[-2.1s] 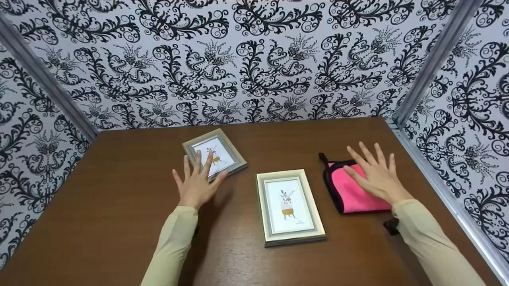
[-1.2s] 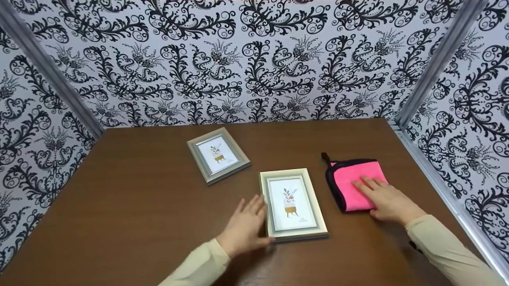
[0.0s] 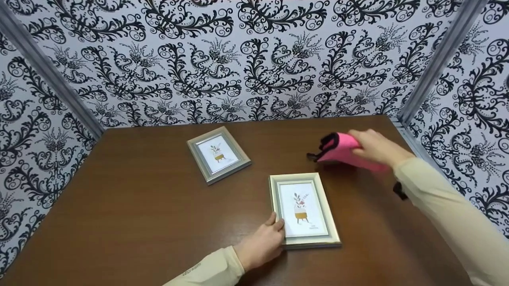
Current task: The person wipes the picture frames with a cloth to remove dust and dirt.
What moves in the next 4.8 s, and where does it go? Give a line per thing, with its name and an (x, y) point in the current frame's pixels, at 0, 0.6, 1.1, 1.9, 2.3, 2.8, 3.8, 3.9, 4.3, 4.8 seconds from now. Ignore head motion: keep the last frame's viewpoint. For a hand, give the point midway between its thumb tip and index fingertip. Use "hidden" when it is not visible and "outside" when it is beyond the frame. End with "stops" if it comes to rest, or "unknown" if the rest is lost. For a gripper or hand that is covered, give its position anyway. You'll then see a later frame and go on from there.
pink cloth with black trim: (348, 151) (310, 163) (300, 167) (299, 164) (315, 165) (285, 174) (311, 176) (308, 175) (279, 177) (290, 178)
right hand: (351, 150) (311, 168) (293, 178) (301, 176) (316, 179) (283, 191) (316, 190) (308, 189) (277, 191) (298, 187)

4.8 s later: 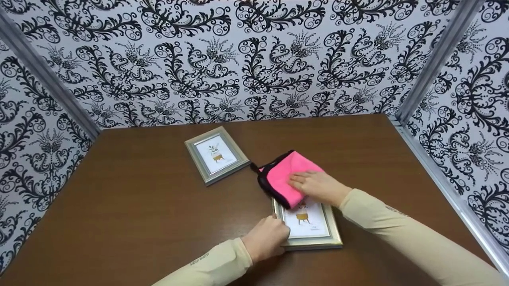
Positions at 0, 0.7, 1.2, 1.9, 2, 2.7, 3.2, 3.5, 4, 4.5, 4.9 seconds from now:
pink cloth with black trim: (289, 178) (323, 168) (334, 190) (328, 182) (325, 177) (338, 215) (334, 213) (328, 218) (310, 178) (321, 207) (322, 211)
right hand: (297, 187) (323, 175) (331, 203) (326, 184) (324, 179) (337, 216) (337, 234) (335, 235) (321, 190) (334, 226) (337, 225)

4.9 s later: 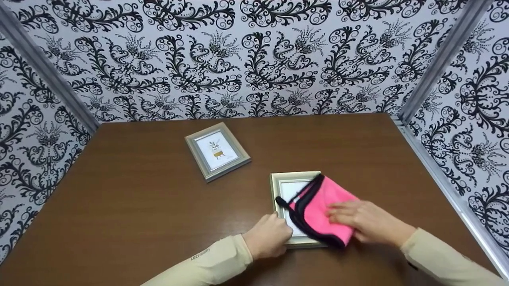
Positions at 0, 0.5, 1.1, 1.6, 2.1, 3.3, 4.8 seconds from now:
pink cloth with black trim: (324, 210) (314, 173) (315, 176) (285, 175) (286, 180) (282, 189) (298, 187)
right hand: (338, 224) (323, 184) (303, 189) (282, 188) (291, 195) (291, 208) (292, 204)

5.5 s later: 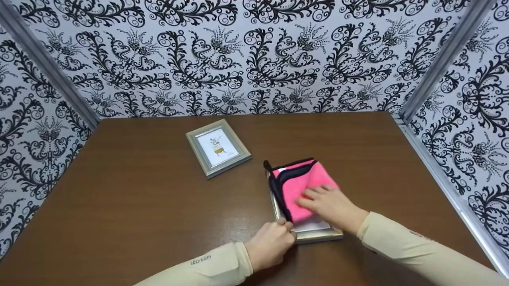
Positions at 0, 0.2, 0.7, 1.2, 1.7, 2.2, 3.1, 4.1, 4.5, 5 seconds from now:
pink cloth with black trim: (303, 189) (318, 187) (291, 191) (304, 195) (319, 199) (299, 201) (316, 209) (317, 210) (308, 207) (316, 213)
left hand: (287, 244) (286, 244) (286, 244) (286, 244) (286, 245) (290, 245) (286, 242) (273, 175) stops
right hand: (306, 206) (317, 202) (290, 209) (311, 214) (316, 218) (303, 224) (318, 233) (315, 230) (303, 229) (317, 235)

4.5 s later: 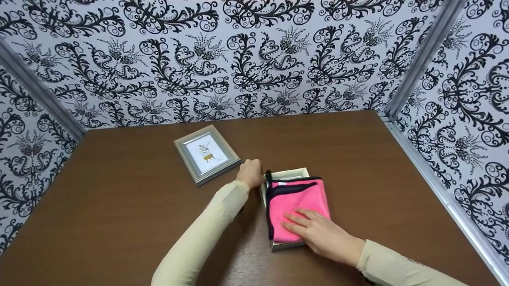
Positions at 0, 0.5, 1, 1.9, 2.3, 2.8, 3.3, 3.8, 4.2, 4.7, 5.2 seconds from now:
pink cloth with black trim: (297, 210) (305, 215) (293, 225) (301, 229) (286, 235) (317, 229) (287, 235) (326, 228) (298, 231) (284, 222) (277, 197)
right hand: (294, 232) (308, 238) (294, 249) (303, 251) (290, 259) (321, 256) (294, 259) (333, 251) (295, 256) (277, 237) (270, 210)

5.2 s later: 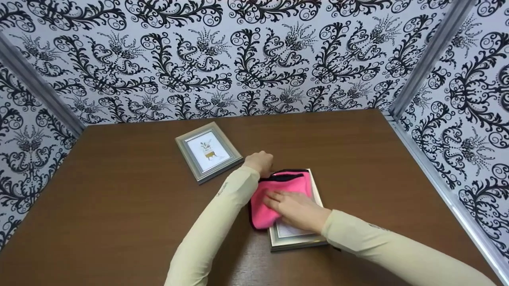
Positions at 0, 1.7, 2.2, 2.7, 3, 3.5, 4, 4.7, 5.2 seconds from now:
pink cloth with black trim: (280, 197) (278, 197) (276, 235) (273, 198) (274, 204) (278, 240) (294, 248) (278, 205) (265, 190)
left hand: (271, 172) (278, 167) (274, 168) (276, 168) (275, 169) (274, 169) (269, 172) (244, 205) (270, 243)
right hand: (273, 210) (264, 211) (270, 256) (261, 212) (264, 219) (278, 269) (295, 279) (285, 209) (269, 198)

